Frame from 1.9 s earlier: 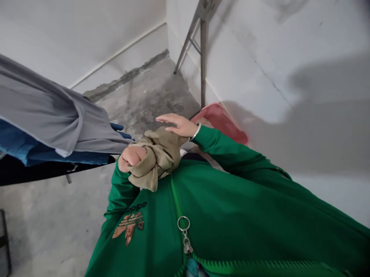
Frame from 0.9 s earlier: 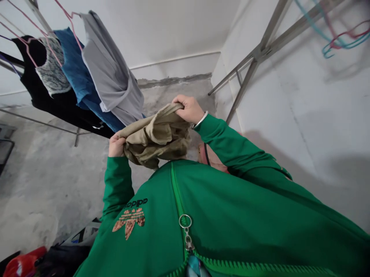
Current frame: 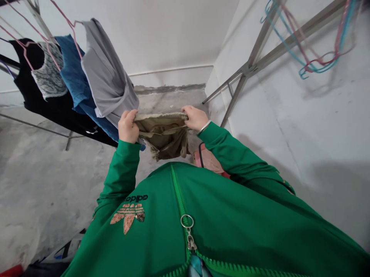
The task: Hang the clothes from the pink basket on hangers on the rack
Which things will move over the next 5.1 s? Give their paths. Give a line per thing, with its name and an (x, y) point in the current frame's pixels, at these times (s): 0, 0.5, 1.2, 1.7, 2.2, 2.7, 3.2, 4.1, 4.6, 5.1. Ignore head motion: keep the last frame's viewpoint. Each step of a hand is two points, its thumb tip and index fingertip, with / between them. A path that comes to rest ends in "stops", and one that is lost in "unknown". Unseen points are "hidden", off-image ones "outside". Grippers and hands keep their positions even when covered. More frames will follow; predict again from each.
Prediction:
khaki shirt: (163, 134) (163, 132) (167, 147) (165, 146) (171, 145) (164, 141) (151, 137) (167, 145) (171, 144) (174, 144)
pink wire hanger: (315, 42) (315, 42) (315, 42) outside outside (197, 91) (194, 137) (182, 135) (182, 134) (181, 130)
left hand: (133, 124)/(140, 112) (137, 118)/(136, 110) (163, 129)/(160, 133) (165, 130)/(162, 135) (167, 131)/(163, 135) (156, 122)/(157, 125) (141, 114)/(140, 119) (167, 137)/(168, 128) (166, 135)/(169, 132) (168, 134)/(171, 132)
right hand: (187, 120)/(181, 113) (193, 118)/(186, 109) (213, 90)/(212, 83) outside/(338, 2) outside (209, 110)/(204, 113) (206, 130)/(200, 130) (183, 133)/(179, 135) (183, 133)/(180, 137) (183, 128)/(180, 133)

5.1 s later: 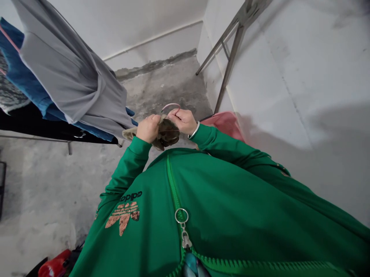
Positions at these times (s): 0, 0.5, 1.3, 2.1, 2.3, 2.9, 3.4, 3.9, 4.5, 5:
khaki shirt: (165, 133) (156, 132) (155, 132) (152, 132) (148, 131) (147, 131) (143, 139) (145, 137) (144, 134) (149, 135)
pink wire hanger: (167, 118) (158, 111) (146, 119) (142, 116) (137, 115) (141, 117) (140, 121) (131, 123) (127, 123) (128, 125)
left hand: (156, 124)/(160, 121) (144, 115)/(146, 108) (130, 122)/(132, 119) (131, 121)/(131, 117) (127, 121)/(128, 117) (130, 122)/(131, 117) (127, 127)/(130, 124) (122, 131)/(126, 127) (119, 126)/(122, 124) (123, 129)/(126, 127)
right hand: (169, 116)/(168, 121) (167, 131)/(171, 130) (183, 120)/(185, 102) (186, 120)/(181, 109) (181, 123)/(180, 122) (174, 113)/(176, 116) (163, 120)/(169, 124) (175, 121)/(175, 125) (176, 118)/(170, 111) (173, 120)/(169, 114)

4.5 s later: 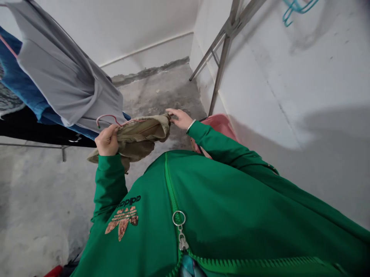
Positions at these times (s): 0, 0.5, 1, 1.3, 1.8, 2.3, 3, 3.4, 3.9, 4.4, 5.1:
khaki shirt: (140, 136) (146, 137) (150, 140) (154, 137) (158, 132) (157, 133) (159, 130) (158, 126) (163, 125) (162, 127) (168, 128)
pink wire hanger: (124, 125) (124, 127) (132, 129) (138, 122) (149, 113) (146, 116) (140, 111) (147, 103) (143, 108) (146, 106) (153, 102)
left hand: (115, 129)/(119, 126) (120, 132)/(122, 130) (126, 131)/(126, 124) (121, 137)/(118, 129) (112, 140)/(113, 142) (112, 132)/(115, 129) (122, 126)/(124, 129) (118, 128)/(121, 131) (132, 125)/(130, 118) (120, 125)/(121, 115) (141, 132)/(132, 115)
right hand: (171, 120)/(165, 114) (169, 122)/(164, 117) (172, 131)/(170, 131) (176, 119)/(177, 122) (184, 114)/(188, 117) (181, 114)/(186, 117) (184, 113)/(182, 115) (187, 103)/(185, 107) (185, 103)/(184, 106) (187, 104)/(187, 107) (193, 99)/(191, 103)

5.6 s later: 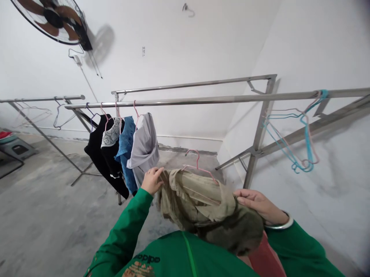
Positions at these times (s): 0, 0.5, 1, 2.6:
khaki shirt: (199, 206) (183, 171) (160, 148) (169, 144)
pink wire hanger: (198, 169) (175, 124) (155, 111) hidden
left hand: (162, 182)/(164, 170) (165, 204)/(168, 197) (158, 211)/(162, 204) (181, 240)/(185, 238)
right hand: (235, 199)/(232, 202) (192, 151)/(191, 153) (164, 135)/(163, 138) unknown

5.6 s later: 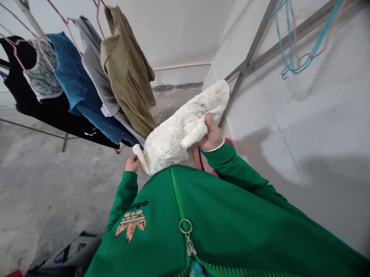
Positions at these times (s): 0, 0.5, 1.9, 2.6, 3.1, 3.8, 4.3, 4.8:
white lace garment: (182, 129) (164, 133) (131, 131) (170, 145) (171, 143) (158, 153) (155, 145) (154, 136)
pale pink wire hanger: (304, 45) (304, 45) (304, 45) (304, 45) (304, 45) outside (220, 96) (193, 140)
left hand: (142, 152)/(139, 150) (149, 138)/(140, 126) (88, 119)/(80, 111) (150, 169)/(146, 172) (135, 143)/(135, 141) (157, 144)/(153, 149) (146, 137)/(144, 137) (137, 130)/(139, 128)
right hand: (206, 113)/(187, 111) (145, 156)/(133, 137) (176, 133)/(171, 132) (176, 123)/(175, 127) (190, 122)/(188, 126) outside (228, 108)/(230, 101) (207, 139)/(198, 133)

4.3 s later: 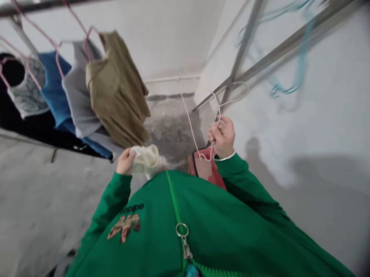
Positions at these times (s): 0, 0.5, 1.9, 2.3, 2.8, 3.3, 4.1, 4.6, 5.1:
white lace garment: (147, 159) (147, 150) (161, 160) (145, 165) (140, 166) (150, 161) stops
pale pink wire hanger: (207, 115) (180, 158) (170, 153) (160, 148) (140, 149) (145, 155) (138, 149) (142, 150) (142, 153)
left hand: (138, 152)/(137, 151) (129, 145)/(131, 143) (147, 152)/(148, 152) (135, 153)/(136, 154) (118, 159)/(118, 160) (123, 160)/(123, 160) (115, 156)/(117, 158) (119, 156)/(116, 160) (120, 156)/(115, 162)
right hand: (215, 125)/(217, 119) (197, 156)/(188, 149) (179, 149)/(172, 143) (163, 162)/(154, 158) (164, 159)/(164, 156) (178, 153)/(180, 152) (180, 151)/(179, 152) (178, 143)/(183, 149) (180, 149)/(181, 150)

